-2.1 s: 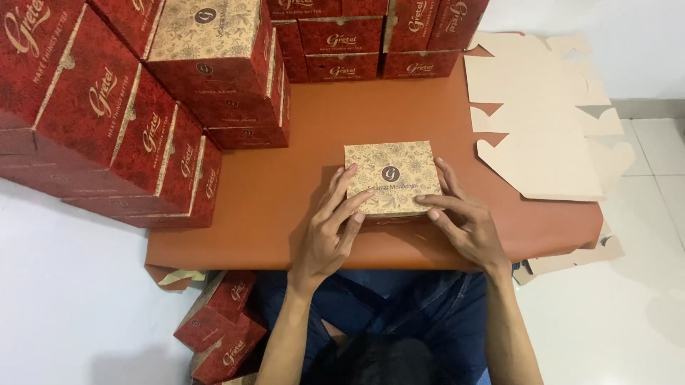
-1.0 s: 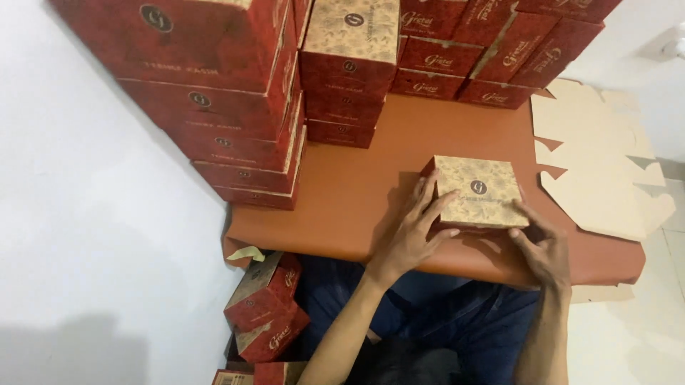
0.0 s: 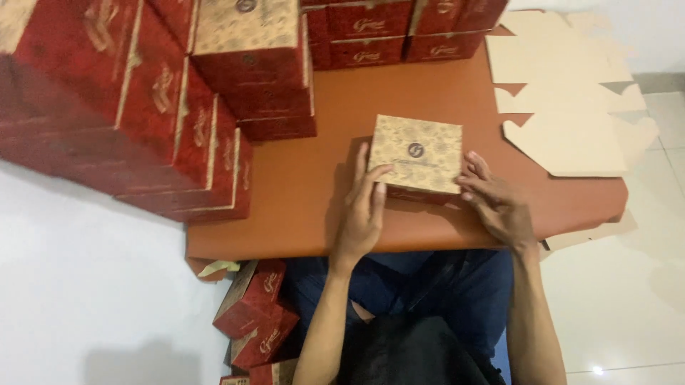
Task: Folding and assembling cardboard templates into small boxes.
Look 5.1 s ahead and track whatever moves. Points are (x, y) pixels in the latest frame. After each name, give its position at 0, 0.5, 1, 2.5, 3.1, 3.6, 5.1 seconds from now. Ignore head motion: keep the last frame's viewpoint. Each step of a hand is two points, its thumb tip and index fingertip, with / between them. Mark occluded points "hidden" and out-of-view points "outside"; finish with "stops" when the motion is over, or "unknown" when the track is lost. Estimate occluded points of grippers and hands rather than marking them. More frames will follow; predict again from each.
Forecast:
red box with tan floral lid: (416, 157) (414, 167) (423, 157) (428, 152) (430, 150) (427, 150) (422, 152)
left hand: (383, 184)/(394, 165) (433, 219)/(378, 153) (421, 213)/(416, 208) (397, 195)/(393, 190) (415, 187)/(404, 192) (417, 194)/(410, 177) (412, 197)/(396, 185)
right hand: (460, 193)/(458, 178) (443, 193)/(438, 181) (437, 188)/(445, 178) (445, 186)/(442, 180) stops

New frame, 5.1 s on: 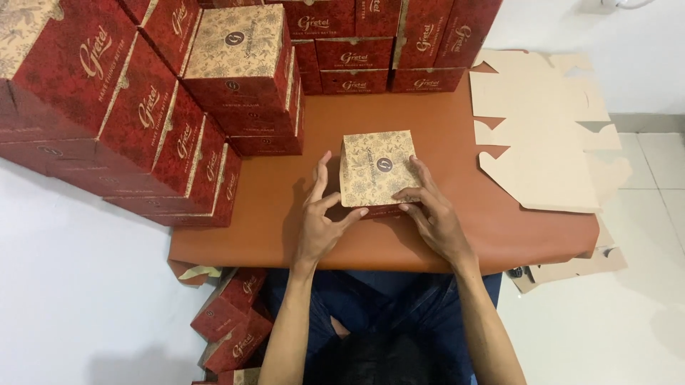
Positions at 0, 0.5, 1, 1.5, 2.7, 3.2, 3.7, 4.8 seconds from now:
red box with tan floral lid: (380, 171) (389, 168) (388, 167) (391, 169) (393, 177) (396, 177) (324, 183) (260, 177)
left hand: (370, 213)/(356, 201) (378, 213)/(380, 208) (384, 215)/(384, 212) (389, 220)/(387, 214) (367, 193)/(358, 180) (379, 218)/(361, 179) (337, 232)/(323, 217) (351, 206)/(345, 184)
right hand: (400, 203)/(395, 196) (376, 206)/(405, 183) (378, 204)/(406, 176) (383, 207)/(376, 178) (393, 208)/(379, 186) (392, 220)/(378, 197) (372, 186)/(369, 169) (409, 174)/(411, 171)

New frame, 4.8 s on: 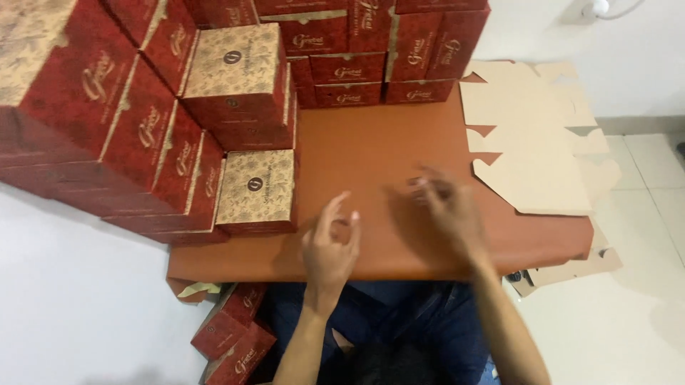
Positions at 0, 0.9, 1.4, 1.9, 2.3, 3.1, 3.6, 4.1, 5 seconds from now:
die-cut cardboard box template: (532, 137) (550, 179) (513, 221) (407, 198) (399, 193) (400, 194) (400, 193) (400, 196) (400, 190)
left hand: (353, 216)/(347, 194) (454, 212)/(445, 185) (410, 253)/(394, 218) (381, 241)/(359, 210) (384, 249)/(354, 210) (354, 263)/(321, 233) (413, 281)/(385, 240) (367, 254)/(350, 214) (395, 272)/(384, 253)
right hand: (410, 182)/(411, 179) (619, 240)/(657, 216) (553, 304)/(587, 275) (449, 264)/(474, 226) (441, 253)/(475, 212) (422, 249)/(416, 232) (422, 251)/(414, 234) (433, 249)/(440, 208) (421, 270)/(425, 254)

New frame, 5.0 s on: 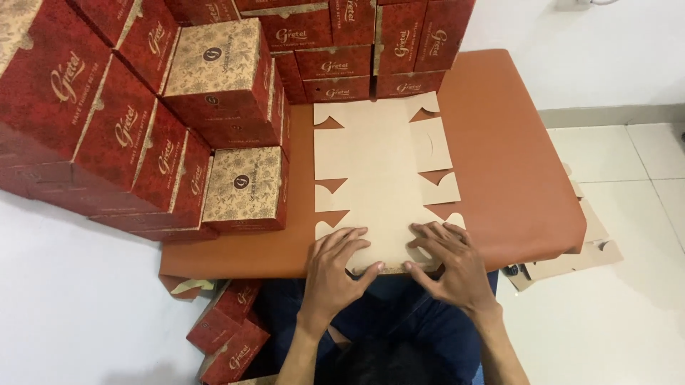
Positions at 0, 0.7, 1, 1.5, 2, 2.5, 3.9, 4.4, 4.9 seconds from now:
left hand: (381, 267)/(371, 247) (384, 268)/(368, 249) (385, 269)/(366, 251) (388, 268)/(368, 250) (342, 207)/(332, 193) (329, 202)/(325, 182) (352, 204)/(348, 163) (344, 208)/(345, 192) (347, 214)/(343, 192)
right hand: (407, 265)/(412, 248) (418, 215)/(457, 181) (419, 211)/(434, 175) (399, 220)/(402, 189) (399, 216)/(399, 196) (400, 217)/(401, 195) (414, 216)/(408, 191) (432, 205)/(443, 192) (442, 192)/(456, 164)

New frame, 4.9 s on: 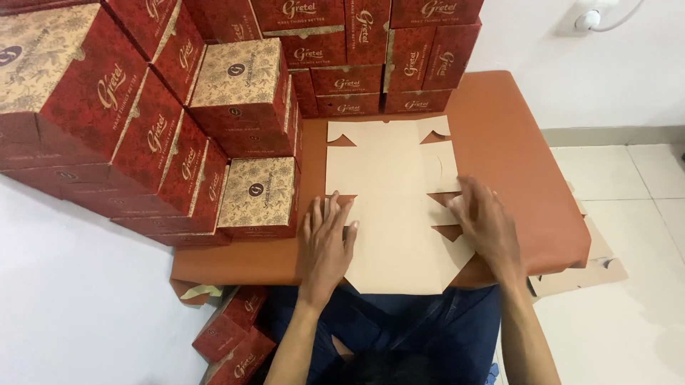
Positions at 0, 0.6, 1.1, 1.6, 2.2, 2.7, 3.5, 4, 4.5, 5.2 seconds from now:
die-cut cardboard box template: (393, 201) (401, 217) (403, 198) (389, 197) (390, 200) (391, 200) (390, 200) (396, 198) (395, 190) (391, 206)
left hand: (356, 224)/(353, 203) (357, 283)/(367, 271) (360, 172)/(354, 145) (370, 190)/(356, 163) (399, 222)/(384, 192) (397, 227)/(383, 192) (397, 223)/(382, 193) (374, 206)/(348, 162) (347, 182)/(353, 169) (387, 241)/(387, 209)
right hand: (448, 205)/(462, 179) (471, 296)/(464, 281) (455, 173)/(463, 162) (405, 185)/(420, 161) (391, 201)/(407, 170) (390, 211)/(401, 172) (418, 197)/(415, 176) (422, 193)/(430, 148) (446, 182)/(446, 161) (435, 245)/(406, 222)

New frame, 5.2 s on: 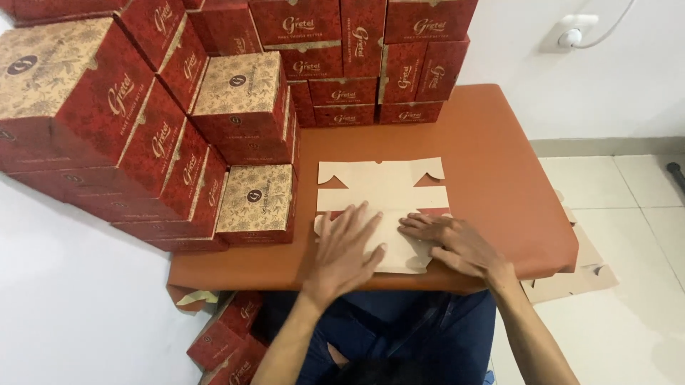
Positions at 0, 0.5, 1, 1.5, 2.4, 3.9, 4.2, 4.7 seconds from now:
die-cut cardboard box template: (383, 214) (378, 212) (382, 212) (390, 214) (389, 201) stops
left hand: (380, 248)/(380, 217) (402, 258)/(381, 222) (398, 258)/(383, 227) (388, 233)/(365, 209) (358, 206)/(352, 181) (319, 263)/(304, 249) (384, 285)/(374, 252) (393, 281)/(374, 247)
right hand: (425, 251)/(398, 230) (405, 177)/(372, 170) (432, 199)/(401, 182) (453, 249)/(424, 239) (429, 281)/(422, 255) (403, 270)/(401, 255) (404, 271)/(402, 256) (403, 276)/(403, 247)

